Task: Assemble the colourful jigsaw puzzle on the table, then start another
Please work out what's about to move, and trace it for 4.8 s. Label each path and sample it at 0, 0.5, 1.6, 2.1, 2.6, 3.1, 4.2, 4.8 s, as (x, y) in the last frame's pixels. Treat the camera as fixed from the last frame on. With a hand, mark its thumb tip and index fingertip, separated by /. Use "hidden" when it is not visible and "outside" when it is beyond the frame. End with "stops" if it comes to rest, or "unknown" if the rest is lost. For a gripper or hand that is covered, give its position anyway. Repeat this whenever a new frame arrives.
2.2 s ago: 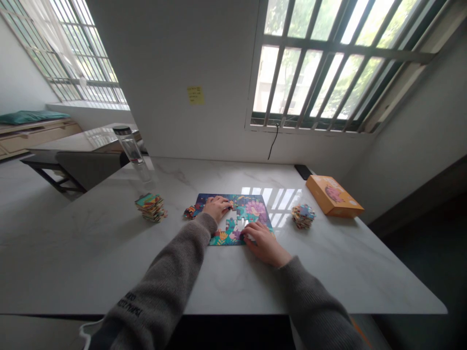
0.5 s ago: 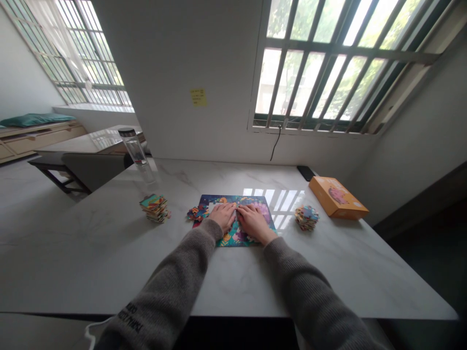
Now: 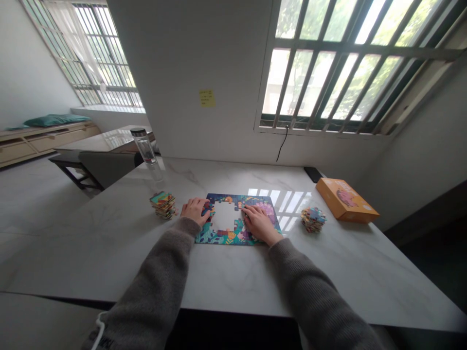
dark blue and red jigsaw piece: hidden hidden (215, 211) (218, 212) (222, 209) (237, 213) (239, 217) (233, 214)
left hand: (209, 210)/(209, 203) (207, 210)/(207, 204) (213, 216)/(214, 211) (220, 218)/(218, 210) (224, 218)/(224, 205) (238, 222)/(239, 209) (236, 225)/(241, 207) (232, 223)/(228, 210)

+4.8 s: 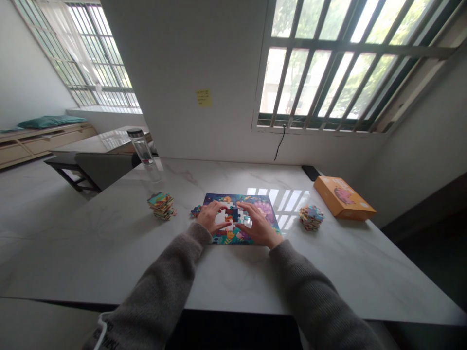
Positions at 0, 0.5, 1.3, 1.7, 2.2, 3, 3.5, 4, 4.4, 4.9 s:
dark blue and red jigsaw piece: (231, 214) (237, 216) (234, 217) (232, 219) (229, 225) (231, 224) (227, 222) stops
orange and teal jigsaw piece: (196, 211) (196, 211) (196, 211) (196, 211) (196, 211) (196, 211) (196, 211) (210, 210) (213, 212) (222, 209)
left hand: (231, 223)/(227, 210) (217, 214)/(220, 207) (228, 225)/(230, 210) (228, 225)/(228, 214) (223, 231)/(223, 221) (224, 229)/(229, 223) (220, 223)/(226, 219) (210, 210)/(214, 204) (213, 218)/(214, 210) (221, 217)/(218, 213)
right hand: (238, 223)/(236, 205) (240, 223)/(237, 211) (239, 223)/(234, 210) (238, 225)/(233, 211) (237, 233)/(232, 230) (242, 227)/(233, 228) stops

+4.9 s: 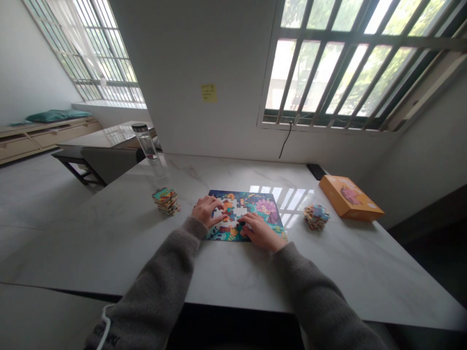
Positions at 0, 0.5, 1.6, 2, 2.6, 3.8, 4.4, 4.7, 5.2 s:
dark blue and red jigsaw piece: (228, 217) (231, 217) (250, 264) (249, 265) (249, 265) (249, 262) (250, 260) (248, 265) (250, 265)
orange and teal jigsaw piece: (227, 206) (224, 210) (231, 265) stops
left hand: (225, 214)/(222, 210) (225, 220)/(219, 216) (221, 270)/(229, 262) (228, 275)/(231, 265) (229, 273)/(231, 260) (227, 272)/(231, 263) (229, 273)/(230, 265) (229, 274)/(230, 265) (229, 274)/(232, 262)
right hand: (244, 227)/(237, 224) (236, 219)/(231, 214) (258, 259)/(252, 257) (250, 271)/(245, 252) (248, 271)/(242, 253) (250, 270)/(250, 259) (251, 259)/(258, 266) (254, 269)/(256, 271) (248, 275)/(245, 261)

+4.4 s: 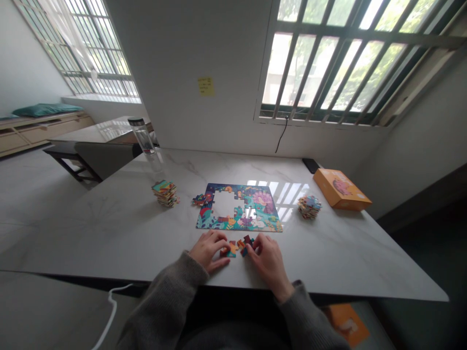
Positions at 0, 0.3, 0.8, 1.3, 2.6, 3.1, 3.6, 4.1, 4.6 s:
dark blue and red jigsaw piece: (246, 245) (244, 249) (246, 249) (242, 249) (238, 246) (238, 246) (239, 246) (238, 242) (238, 239)
orange and teal jigsaw piece: (231, 249) (230, 248) (230, 249) (231, 249) (235, 264) (235, 265) (236, 264) (236, 259) (236, 254)
left hand: (227, 258)/(228, 251) (227, 259)/(228, 251) (227, 259)/(229, 248) (228, 258)/(229, 249) (228, 274)/(235, 246) (226, 274)/(233, 249) (233, 258)/(231, 234) (234, 247)/(228, 250) (234, 244)/(229, 247)
right hand: (247, 244)/(254, 251) (250, 254)/(251, 255) (244, 258)/(242, 246) (238, 255)/(238, 245) (252, 255)/(249, 246) (245, 241)/(242, 243) (245, 239)/(246, 245) (245, 236)/(244, 239) (239, 248)/(234, 244)

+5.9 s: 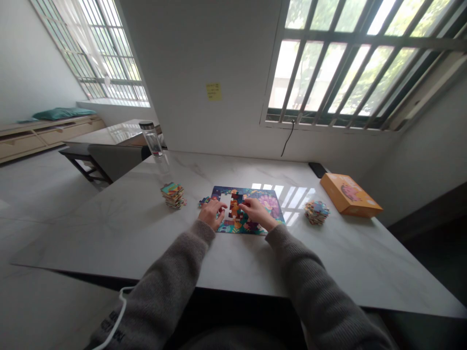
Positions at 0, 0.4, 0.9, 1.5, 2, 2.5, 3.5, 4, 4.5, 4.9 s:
dark blue and red jigsaw piece: (237, 198) (236, 200) (236, 204) (235, 204) (235, 204) (236, 203) (260, 201) (270, 209) stops
left hand: (223, 211)/(227, 209) (228, 218)/(229, 212) (229, 219)/(231, 216) (228, 219)/(231, 217) (227, 221)/(234, 217) (229, 219)/(233, 212) (234, 211)/(232, 206) (231, 209)/(229, 206) (232, 209)/(231, 207) (233, 209)/(233, 208)
right hand: (240, 205)/(244, 211) (239, 207)/(243, 212) (239, 209)/(240, 213) (239, 209)/(239, 208) (239, 205)/(239, 208) (241, 205)/(240, 206) (266, 199)/(264, 206) (272, 204)/(270, 200) (248, 218)/(245, 212) (244, 222)/(244, 213)

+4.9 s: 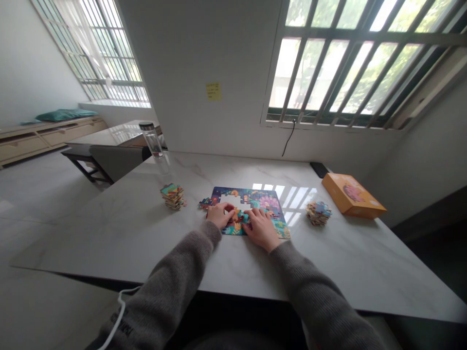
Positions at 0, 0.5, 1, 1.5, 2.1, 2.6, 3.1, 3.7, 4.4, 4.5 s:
dark blue and red jigsaw piece: (269, 213) (269, 213) (272, 212) (275, 210) (242, 202) (235, 205) stops
left hand: (234, 210)/(234, 209) (232, 217)/(235, 214) (232, 221)/(237, 223) (232, 221)/(236, 222) (231, 220)/(235, 222) (230, 220)/(234, 220) (232, 224)/(232, 221) (233, 223)/(236, 215) (207, 207)/(203, 200) (207, 206)/(203, 198)
right hand: (245, 223)/(244, 214) (243, 225)/(242, 219) (263, 208)/(257, 205) (272, 215)/(276, 208) (245, 201)/(242, 196) (240, 202)/(235, 198) (239, 205)/(236, 200) (246, 210)/(240, 210) (251, 213)/(245, 209) (252, 213)/(246, 208)

